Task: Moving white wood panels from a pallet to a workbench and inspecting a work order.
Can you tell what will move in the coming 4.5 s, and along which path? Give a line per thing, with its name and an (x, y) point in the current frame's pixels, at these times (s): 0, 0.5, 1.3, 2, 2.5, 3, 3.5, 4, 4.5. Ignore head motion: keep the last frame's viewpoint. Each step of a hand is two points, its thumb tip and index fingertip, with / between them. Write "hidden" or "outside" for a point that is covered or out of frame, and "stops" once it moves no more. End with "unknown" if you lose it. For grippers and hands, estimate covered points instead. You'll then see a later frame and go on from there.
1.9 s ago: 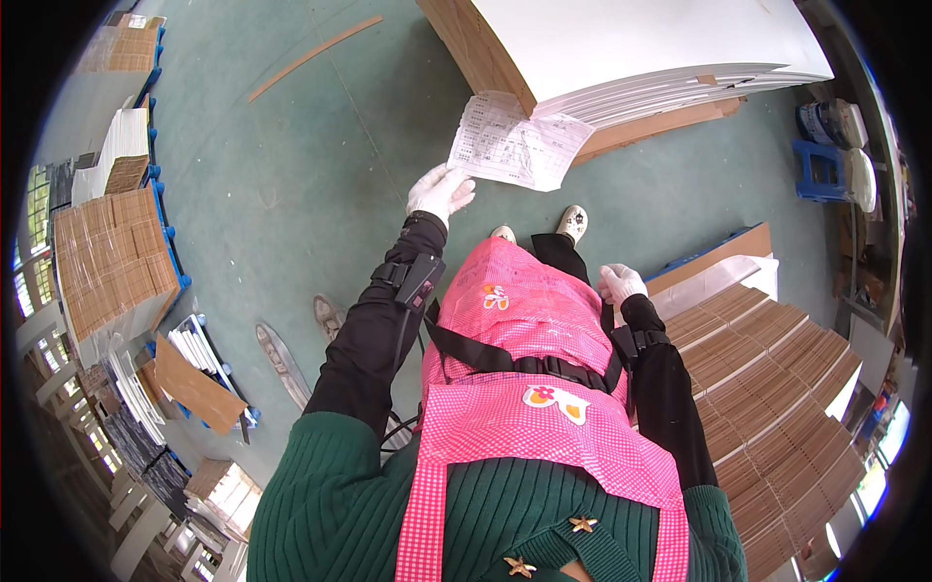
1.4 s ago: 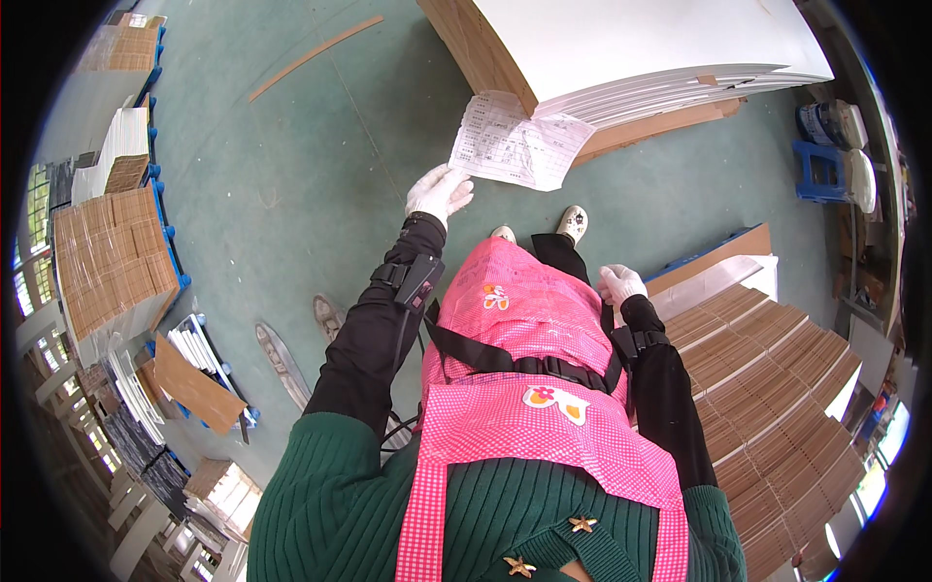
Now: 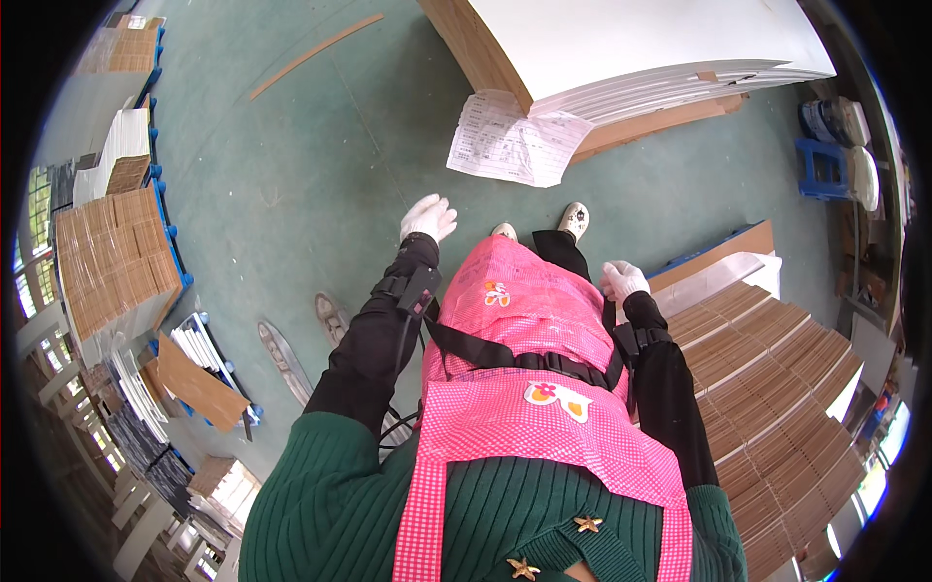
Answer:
bunch of white wood panels: (641, 32) (641, 32) (641, 32) (641, 32) (641, 32) outside outside (566, 50) (705, 42)
left hand: (444, 203)/(438, 196) (506, 224)/(506, 220) (607, 224)/(593, 247) (756, 136)/(738, 119) (587, 51)/(576, 32) (373, 38)/(381, 62) (363, 4)/(391, 20) outside/(410, 13) outside
right hand: (607, 263)/(604, 267) (618, 261)/(615, 265) (665, 236)/(660, 247) (716, 273)/(710, 289) (772, 59)/(757, 61) (728, 3)/(726, 19) (741, 23)/(742, 45) (729, 39)/(717, 70) (819, 101)/(791, 105)

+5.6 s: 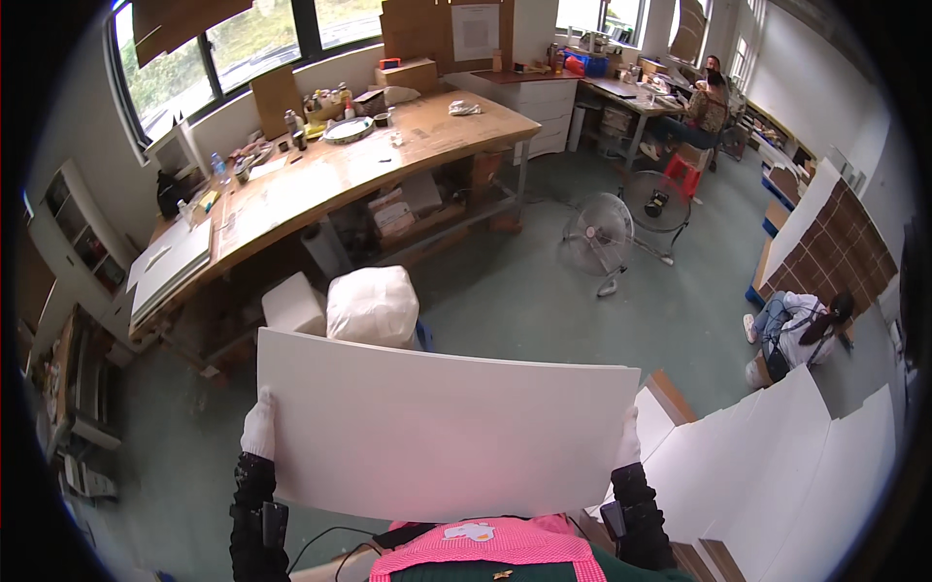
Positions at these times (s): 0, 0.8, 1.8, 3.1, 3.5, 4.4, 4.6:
bunch of white wood panels: (444, 429) (485, 166) (502, 119) (503, 116) (509, 118) stops
left hand: (263, 389)/(278, 398) (392, 151)/(390, 172) (461, 109)/(460, 127) (497, 125)/(500, 127) (470, 126)/(456, 126) (440, 136)/(425, 138) (454, 183)/(456, 192)
right hand: (635, 409)/(604, 404) (592, 160)/(578, 171) (553, 102)/(550, 114) (482, 105)/(491, 109) stops

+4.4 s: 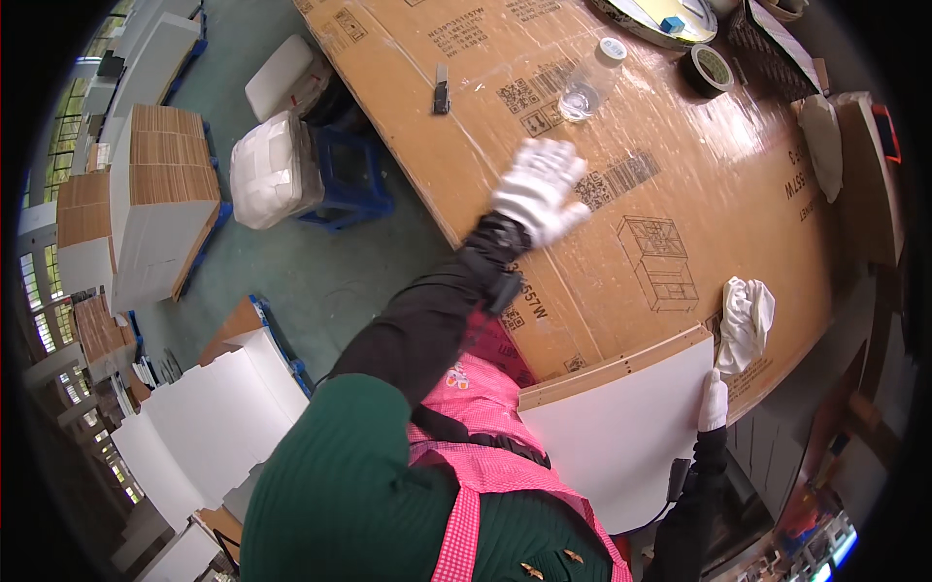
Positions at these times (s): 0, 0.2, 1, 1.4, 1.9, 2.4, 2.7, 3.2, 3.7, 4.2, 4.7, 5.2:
bunch of white wood panels: (623, 429) (622, 435) (578, 314) (619, 272) (619, 272) (619, 272) (619, 272) (619, 272) (619, 272) (619, 272) (619, 272) (623, 330)
small black-handled knife: (441, 92) (441, 92) (441, 92) (428, 81) (414, 83) (218, 85) (203, 89) (193, 69) (214, 5) outside outside outside
left hand: (579, 210)/(575, 164) (334, 262)/(326, 265) (563, 170)/(561, 156) (427, 98)/(412, 84) (406, 96)/(395, 89) (228, 79)/(226, 89) (209, 84)/(212, 87) (190, 80)/(193, 79) (218, 23)/(222, 21) outside outside (521, 191)/(538, 161)
right hand: (716, 373)/(706, 398) (711, 367)/(704, 391) (663, 231)/(663, 262) (548, 135)/(573, 142) (500, 95)/(534, 80) (327, 92)/(330, 79) (502, 7)/(536, 10) outside (287, 103)/(289, 104) (391, 53)/(401, 37) (447, 145)/(425, 150) (598, 378)/(603, 377)

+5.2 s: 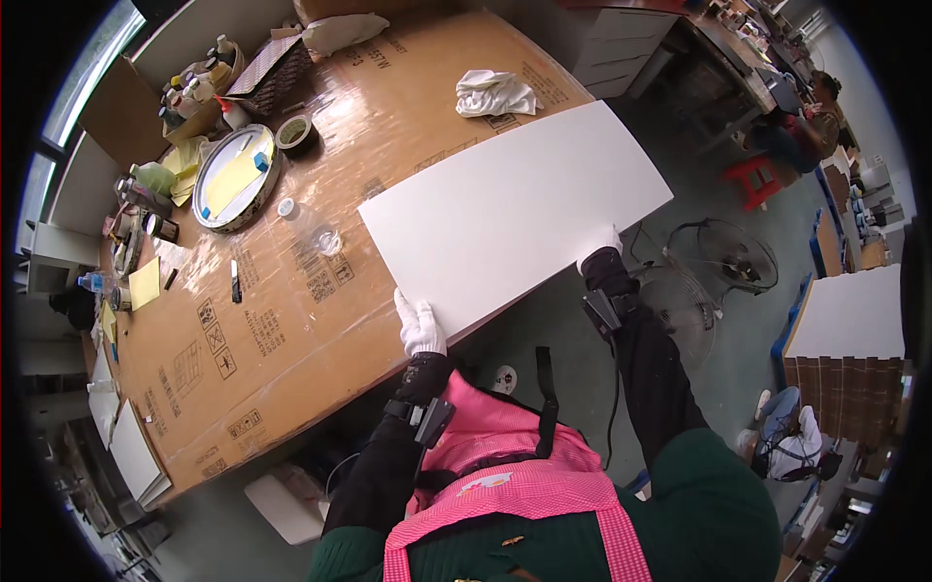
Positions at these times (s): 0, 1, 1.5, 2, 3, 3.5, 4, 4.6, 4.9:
bunch of white wood panels: (517, 215) (509, 132) stops
left hand: (409, 312)/(383, 300) (451, 407)/(456, 398) (588, 366)/(593, 377) (638, 489)/(640, 479) outside unknown
right hand: (562, 230)/(562, 225) (346, 378)/(352, 386) (726, 346)/(707, 303) (673, 517)/(680, 504) outside outside outside outside outside

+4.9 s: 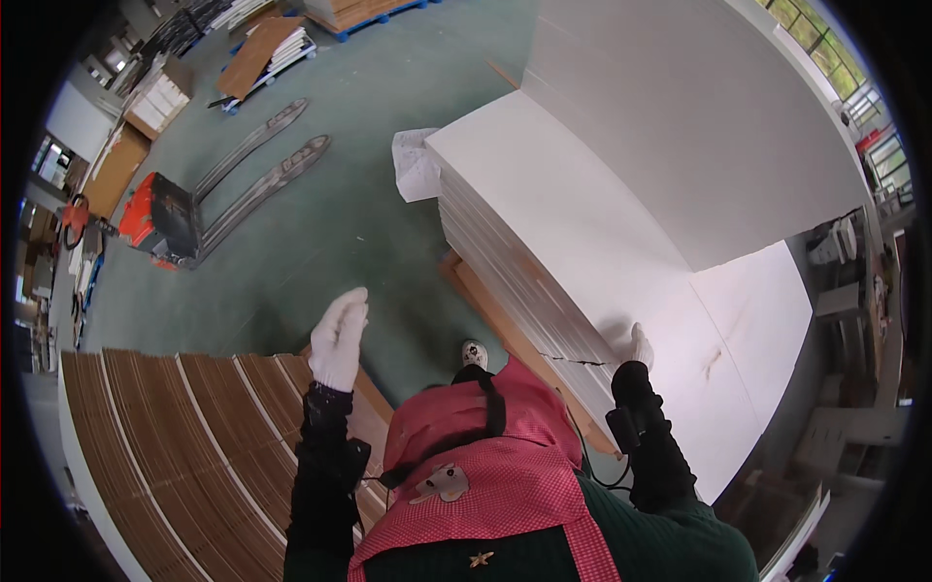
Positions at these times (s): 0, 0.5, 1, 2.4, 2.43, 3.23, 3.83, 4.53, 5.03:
bunch of white wood panels: (561, 226) (546, 200) (537, 210) (557, 382) (554, 392) outside outside outside outside
left hand: (353, 305)/(362, 294) (449, 87)/(450, 90) (490, 89)/(488, 98) (650, 290)/(637, 282) (658, 305)/(645, 294) outside outside unknown
right hand: (638, 322)/(626, 328) (653, 314)/(648, 340) (615, 319)/(598, 349) unknown

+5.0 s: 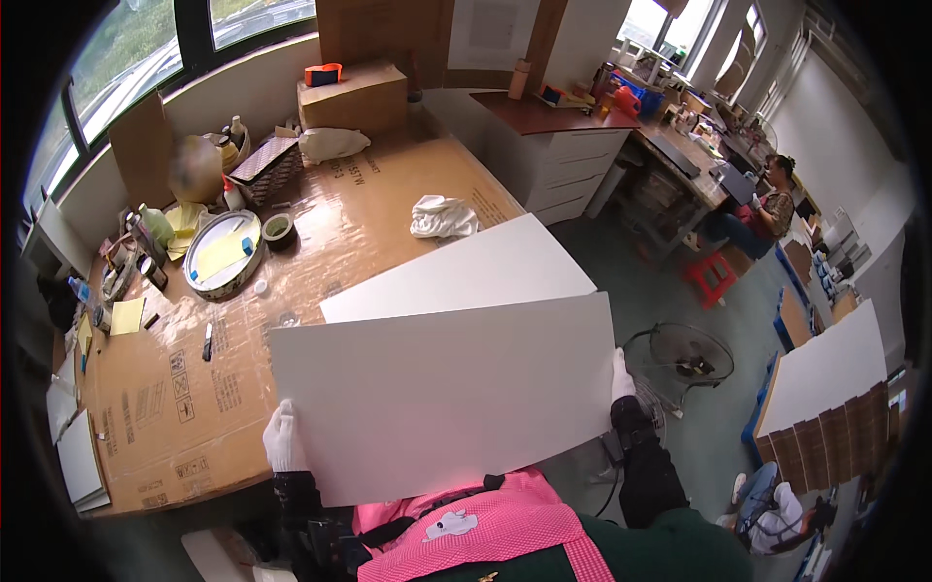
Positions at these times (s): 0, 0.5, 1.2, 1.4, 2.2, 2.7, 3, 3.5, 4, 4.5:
bunch of white wood panels: (449, 396) (468, 297) (471, 283) (474, 300) hidden hidden hidden hidden hidden hidden
left hand: (289, 403)/(298, 402) (334, 355)/(338, 368) (350, 346)/(345, 356) (356, 345)/(350, 357) outside outside outside outside outside unknown
right hand: (614, 349)/(611, 359) (573, 223)/(579, 250) (580, 215)/(590, 231) (568, 180)/(567, 186) outside unknown

